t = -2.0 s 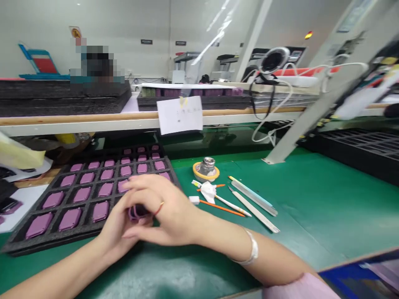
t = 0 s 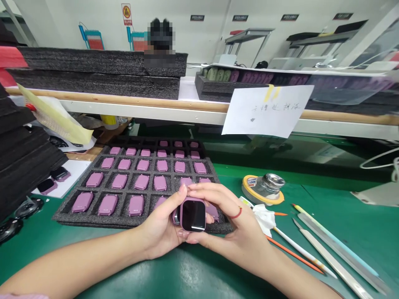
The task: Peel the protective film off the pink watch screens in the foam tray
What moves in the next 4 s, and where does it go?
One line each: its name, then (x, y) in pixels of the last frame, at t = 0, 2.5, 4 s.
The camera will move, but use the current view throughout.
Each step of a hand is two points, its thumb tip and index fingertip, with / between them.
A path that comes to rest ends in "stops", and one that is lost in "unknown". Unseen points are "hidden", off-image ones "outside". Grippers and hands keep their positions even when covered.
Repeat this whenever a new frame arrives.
pink smartwatch: (193, 215) (197, 206) (194, 216)
right hand: (186, 236)/(190, 197) (188, 229)/(193, 191) (193, 237)/(199, 213)

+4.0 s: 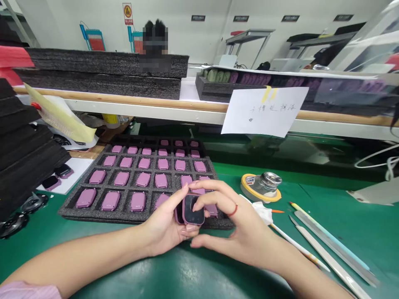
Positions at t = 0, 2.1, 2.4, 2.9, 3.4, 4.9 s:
pink smartwatch: (193, 209) (189, 205) (194, 209) (194, 210) (195, 210) (204, 196)
right hand: (192, 228)/(198, 207) (187, 232)/(193, 191) (187, 233)/(190, 191) (187, 232)/(188, 192) (224, 198)/(223, 187) (200, 204)/(202, 182)

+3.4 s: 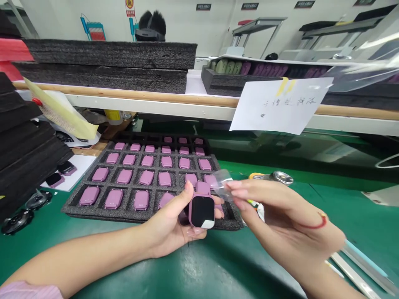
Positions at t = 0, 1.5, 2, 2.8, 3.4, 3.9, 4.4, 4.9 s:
pink smartwatch: (203, 212) (211, 197) (193, 203) hidden hidden hidden hidden hidden
pink smartwatch: hidden (190, 216) (205, 237) (204, 214) (205, 215) (203, 214) (199, 213) (191, 204)
left hand: (195, 180)/(220, 204) (206, 189)/(206, 213) (220, 205)/(227, 246) (201, 183)/(226, 206) (197, 181)/(225, 207) (200, 184)/(219, 216) (200, 180)/(202, 210) (236, 257)/(219, 267)
right hand: (234, 200)/(235, 189) (207, 205)/(209, 182) (211, 189)/(209, 174) (225, 217)/(233, 193) (223, 222)/(233, 183) (212, 242)/(200, 228) (199, 229)/(204, 195) (205, 190)/(207, 170)

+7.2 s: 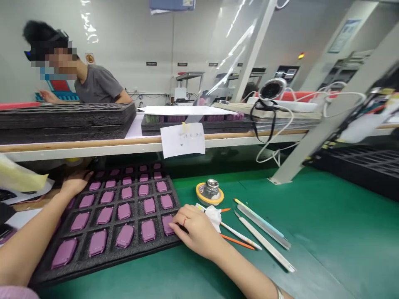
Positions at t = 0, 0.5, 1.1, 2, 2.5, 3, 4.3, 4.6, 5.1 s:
pink smartwatch: (148, 229) (148, 229) (148, 229) (148, 229) (148, 229) (148, 229) (152, 231) (147, 241) (148, 246)
right hand: (172, 223)/(174, 227) (168, 234)/(171, 234) (173, 242)/(173, 245) unknown

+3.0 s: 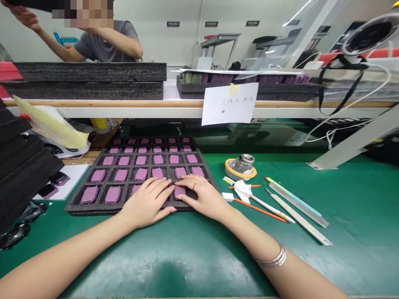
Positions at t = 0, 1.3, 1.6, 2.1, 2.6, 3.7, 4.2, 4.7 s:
pink smartwatch: (180, 192) (182, 191) (187, 194) (189, 198) (182, 187) (183, 191) stops
left hand: (175, 208)/(174, 187) (187, 198)/(183, 186) (191, 192)/(190, 189) (189, 190)/(196, 190) (193, 193)/(192, 179) (161, 184)/(164, 188) (164, 193)/(162, 180) (163, 191)/(161, 182)
right hand: (178, 196)/(176, 184) (201, 181)/(201, 185) (186, 210)/(185, 175) (184, 206)/(183, 181) (201, 182)/(196, 171) (199, 181)/(198, 181) (185, 192)/(184, 184) (184, 193)/(183, 184)

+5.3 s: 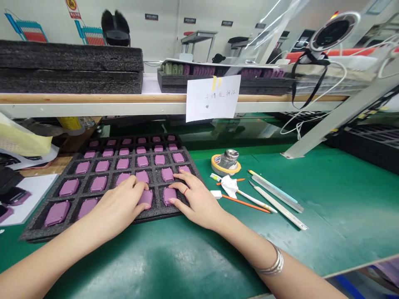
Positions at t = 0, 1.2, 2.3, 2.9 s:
pink smartwatch: hidden hidden (188, 179) (183, 208)
pink smartwatch: hidden hidden (140, 189) (169, 207)
left hand: (146, 199)/(146, 191) (144, 202)/(146, 188) (149, 186)/(150, 187) (171, 203)/(170, 194)
right hand: (170, 199)/(170, 188) (182, 186)/(180, 182) (187, 176)/(181, 172) (168, 226)/(169, 191)

